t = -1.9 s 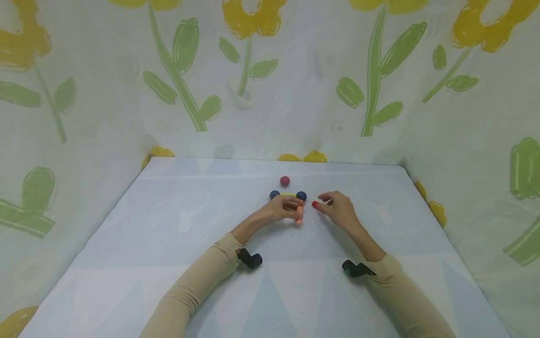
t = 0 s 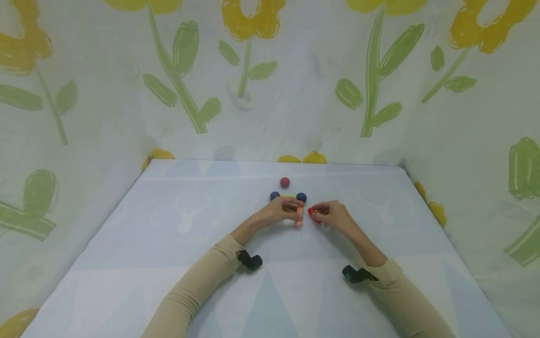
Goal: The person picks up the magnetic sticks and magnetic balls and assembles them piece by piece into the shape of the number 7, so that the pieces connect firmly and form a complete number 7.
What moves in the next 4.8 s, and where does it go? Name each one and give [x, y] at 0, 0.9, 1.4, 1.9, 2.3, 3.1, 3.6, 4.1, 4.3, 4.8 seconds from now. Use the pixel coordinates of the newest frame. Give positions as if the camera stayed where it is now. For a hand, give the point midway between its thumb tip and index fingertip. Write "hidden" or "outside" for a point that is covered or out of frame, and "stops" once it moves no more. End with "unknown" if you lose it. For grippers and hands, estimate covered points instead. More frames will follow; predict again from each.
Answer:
red magnetic stick: [313, 214] [310, 222] [307, 228] [305, 235] [303, 236] [301, 237] [303, 237] [304, 237] [303, 236] [301, 233]
right hand: [311, 213] [307, 219] [305, 224] [302, 230] stops

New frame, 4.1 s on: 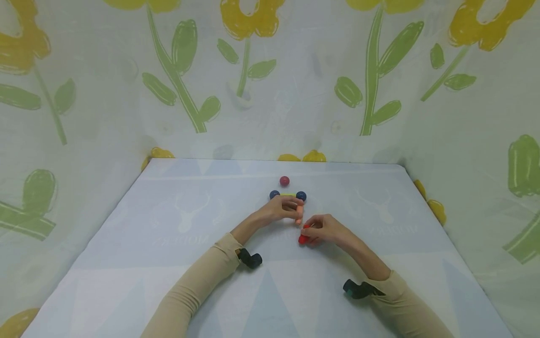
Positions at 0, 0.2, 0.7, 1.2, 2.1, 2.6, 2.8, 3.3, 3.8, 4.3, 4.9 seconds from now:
left hand: [300, 212] [301, 211] [300, 211] [300, 212] [300, 212] [300, 212] [300, 211] [301, 211] [300, 209] [301, 210] [288, 207]
right hand: [301, 232] [303, 231] [301, 233] [298, 233] [297, 232] [297, 230] [297, 228] [297, 220] stops

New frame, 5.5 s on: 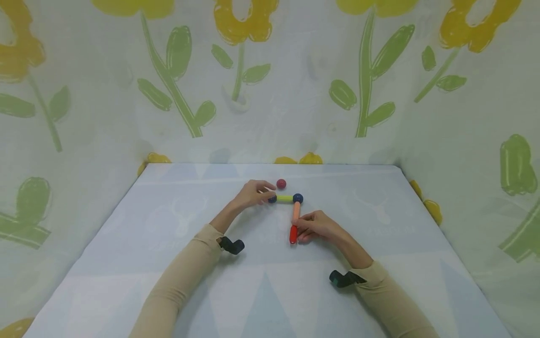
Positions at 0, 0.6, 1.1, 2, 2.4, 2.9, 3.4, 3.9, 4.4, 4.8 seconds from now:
red magnetic ball: [281, 184] [281, 184] [281, 184] [281, 184] [281, 184] [279, 180] [280, 184] [279, 200] [277, 219] [279, 230]
left hand: [273, 193] [274, 184] [278, 182] [283, 185] [282, 185] [280, 181] [281, 185] [280, 202] [277, 221] [279, 232]

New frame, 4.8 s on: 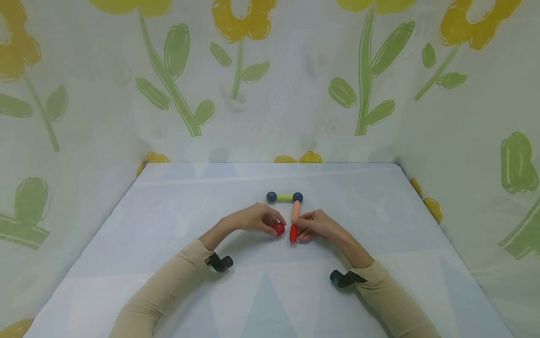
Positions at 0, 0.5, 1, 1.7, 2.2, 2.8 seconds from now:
red magnetic ball: [278, 229] [282, 237] [284, 243] [291, 248] stops
left hand: [279, 231] [282, 240] [284, 247] [291, 251] stops

